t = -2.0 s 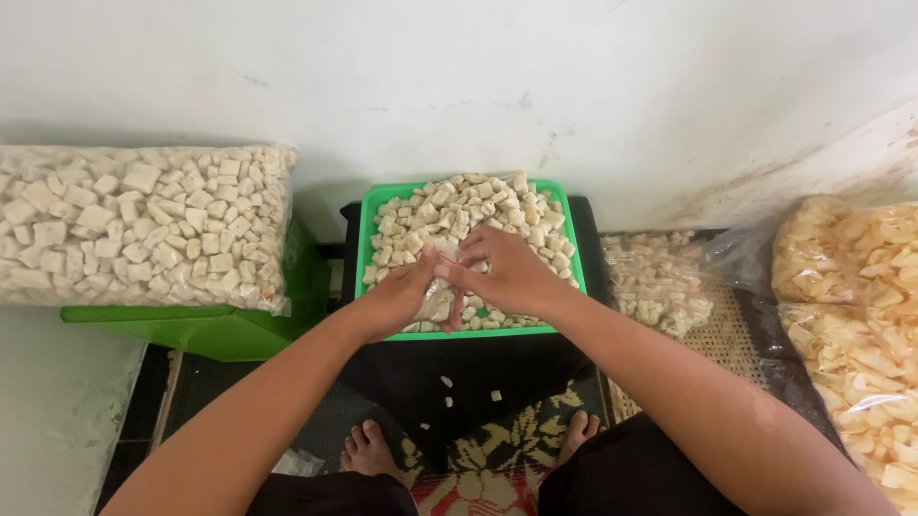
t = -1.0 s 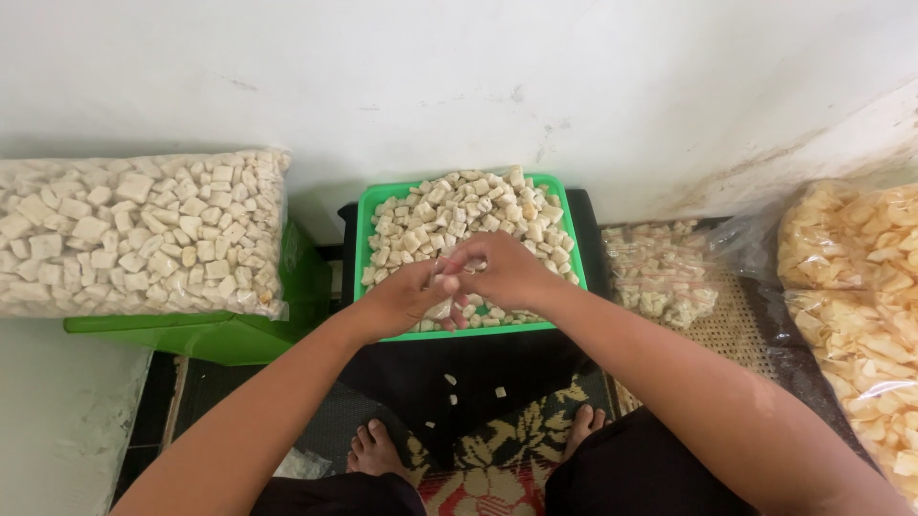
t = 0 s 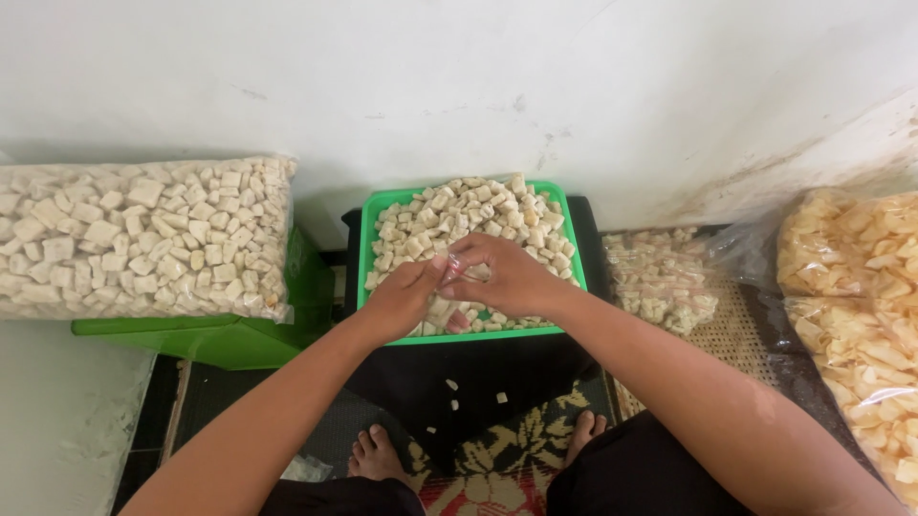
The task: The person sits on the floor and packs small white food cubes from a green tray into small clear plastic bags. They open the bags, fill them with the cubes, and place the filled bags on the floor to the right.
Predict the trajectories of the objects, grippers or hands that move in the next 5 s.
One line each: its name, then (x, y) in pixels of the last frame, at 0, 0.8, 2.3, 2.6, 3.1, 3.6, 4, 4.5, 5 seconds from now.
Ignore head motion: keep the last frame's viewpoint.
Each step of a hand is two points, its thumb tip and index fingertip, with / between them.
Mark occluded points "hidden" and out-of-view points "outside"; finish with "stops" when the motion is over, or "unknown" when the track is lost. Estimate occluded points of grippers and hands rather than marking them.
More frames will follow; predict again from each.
small clear zip bag of white cubes: (442, 301) (432, 313) (436, 281) (436, 286) (434, 292) (441, 297) (438, 296) (433, 285) (432, 284)
white food cube: hidden hidden (457, 236) (444, 260) hidden hidden hidden hidden hidden
left hand: (463, 256)/(474, 294) (445, 257)/(466, 299) (413, 232)/(465, 278) (423, 239)/(455, 283) (431, 243)/(462, 280) (438, 244)/(469, 283) (427, 246)/(468, 282) (415, 228)/(462, 284) (422, 230)/(473, 265)
right hand: (442, 295)/(443, 283) (430, 296)/(432, 305) (464, 238)/(459, 230) (451, 267)/(447, 249) (437, 280)/(437, 270) (443, 266)/(437, 259) (446, 280)/(445, 249) (458, 229)/(442, 209) (465, 320)/(464, 304)

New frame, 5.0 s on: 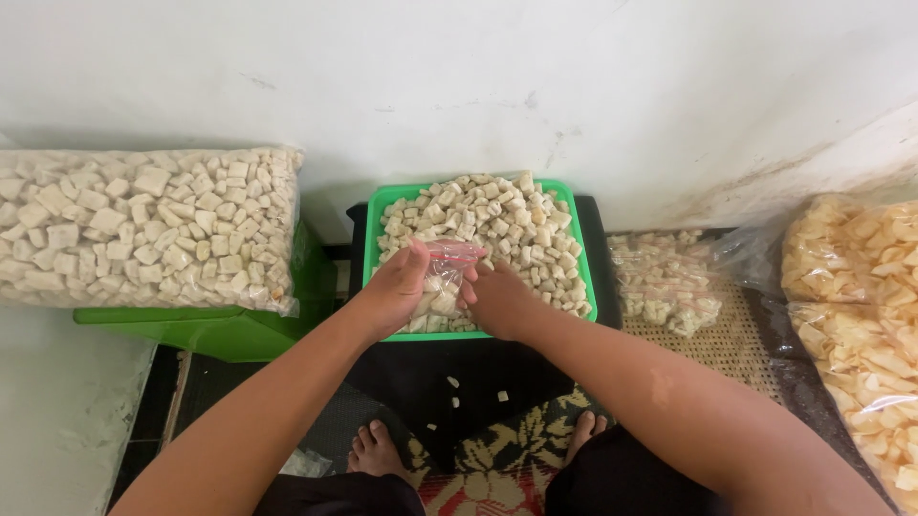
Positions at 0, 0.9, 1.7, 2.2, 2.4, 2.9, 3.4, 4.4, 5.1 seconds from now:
small clear zip bag of white cubes: (445, 280) (446, 290) (444, 302) (443, 282) (436, 271) (430, 271) (431, 272) (438, 277) (445, 302)
white food cube: (485, 265) (462, 257) hidden hidden hidden hidden hidden hidden hidden
white food cube: hidden hidden hidden hidden hidden hidden hidden (469, 219) (453, 297)
left hand: (437, 225)/(485, 262) (458, 237)/(476, 294) (465, 229)/(478, 292) (417, 218)/(480, 267) (391, 218)/(460, 248) (390, 214)/(464, 249) (410, 208)/(473, 246) (448, 216)/(477, 260) (470, 248)/(479, 303)
right hand: (472, 317)/(471, 301) (456, 256)/(452, 261) (441, 293)/(443, 296) (485, 208)/(472, 221) (483, 298)/(471, 293) (494, 311)/(484, 315) (481, 313)/(467, 306) (484, 228)/(476, 190) (467, 281)/(433, 243)

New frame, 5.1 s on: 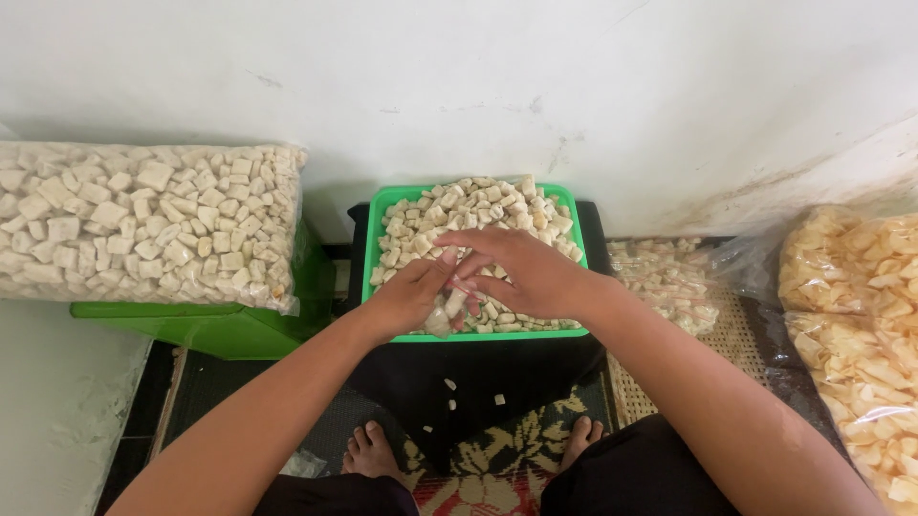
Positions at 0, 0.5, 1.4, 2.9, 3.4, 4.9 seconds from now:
small clear zip bag of white cubes: (446, 305) (438, 299) (439, 289) (438, 266) (448, 270) (451, 286)
white food cube: hidden hidden hidden hidden (479, 225) (457, 258)
left hand: (473, 252)/(480, 307) (467, 240)/(471, 282) (456, 219)/(461, 253) (428, 211)/(465, 253) (450, 219)/(465, 256) (463, 235)/(465, 251)
right hand: (469, 286)/(436, 247) (456, 286)/(446, 222) (455, 284)/(445, 245) (469, 312)/(469, 303) (478, 231)/(479, 218) (454, 266)/(457, 261)

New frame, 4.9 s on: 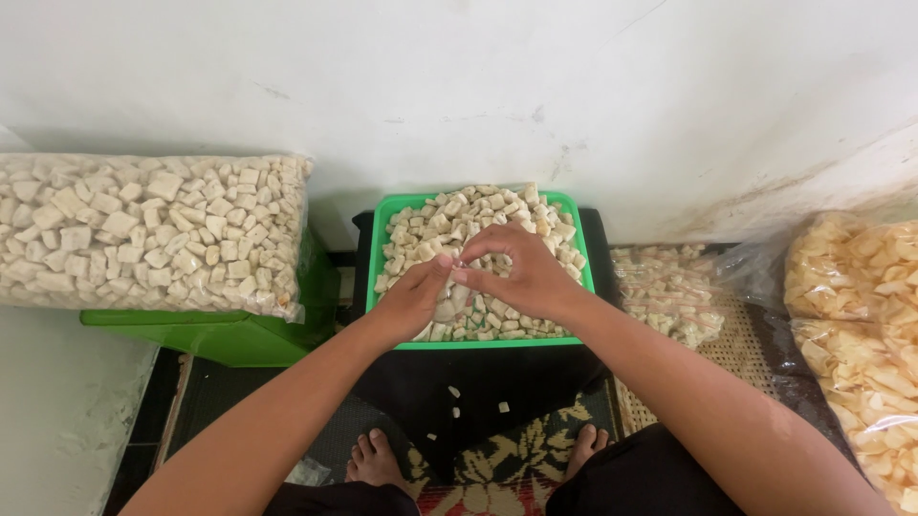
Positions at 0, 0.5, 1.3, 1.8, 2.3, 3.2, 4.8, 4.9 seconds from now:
small clear zip bag of white cubes: (453, 294) (462, 298) (451, 306) (451, 299) (453, 299) (469, 298) (521, 299) (561, 299)
left hand: (465, 243)/(467, 259) (460, 263)/(475, 285) (452, 235)/(470, 266) (458, 257)/(457, 285) (445, 258)/(448, 279) (463, 275)/(465, 275) (527, 270)/(514, 276) (564, 266)/(550, 273)
right hand: (456, 275)/(459, 269) (467, 267)/(468, 274) (461, 281)/(464, 284) (459, 282)/(461, 283) (466, 277)/(467, 277) (478, 270)/(476, 271) (535, 277)/(535, 277) (577, 273)/(577, 273)

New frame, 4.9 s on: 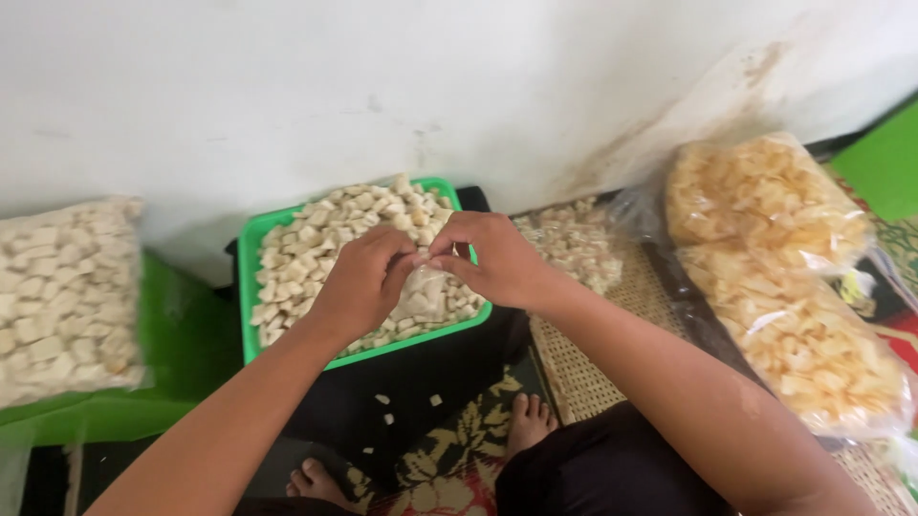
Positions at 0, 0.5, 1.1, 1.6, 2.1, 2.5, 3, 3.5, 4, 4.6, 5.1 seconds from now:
small clear zip bag of white cubes: (423, 291) (585, 223) (622, 293) (614, 282) stops
left hand: (422, 256)/(413, 266) (509, 300)/(497, 303) (530, 439)/(537, 414) (555, 435)/(547, 413) unknown
right hand: (431, 261)/(432, 262) (609, 210)/(610, 210) (639, 287)/(632, 288) (629, 275)/(634, 256) (547, 403)/(517, 416) outside/(466, 497) outside outside outside outside outside

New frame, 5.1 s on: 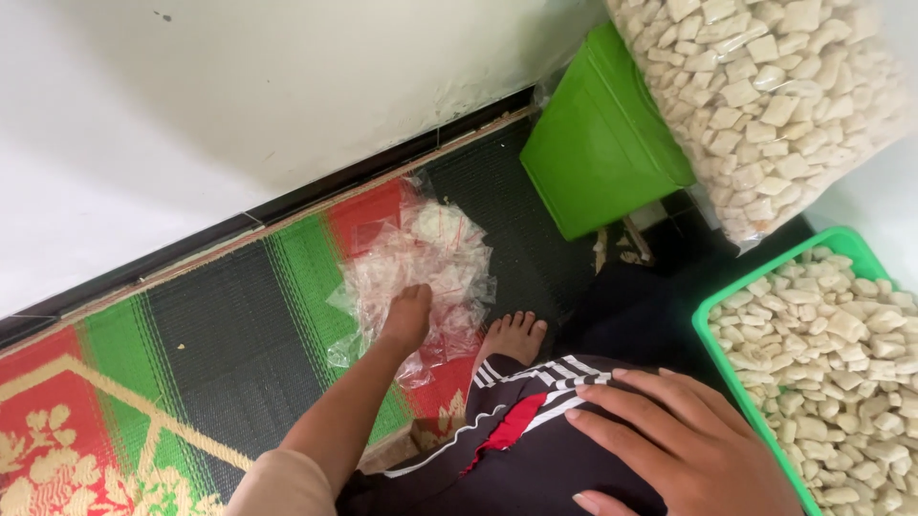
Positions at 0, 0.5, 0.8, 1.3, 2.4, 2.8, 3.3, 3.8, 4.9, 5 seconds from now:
empty small clear zip bag: (417, 285) (478, 282) (792, 320) outside outside outside outside outside outside outside
left hand: (414, 316)/(427, 304) (461, 281)/(459, 287) (746, 297)/(729, 302) outside outside outside outside outside outside outside
right hand: (574, 482)/(574, 416) (633, 476)/(630, 409) (899, 470)/(903, 403) outside outside outside outside outside outside outside

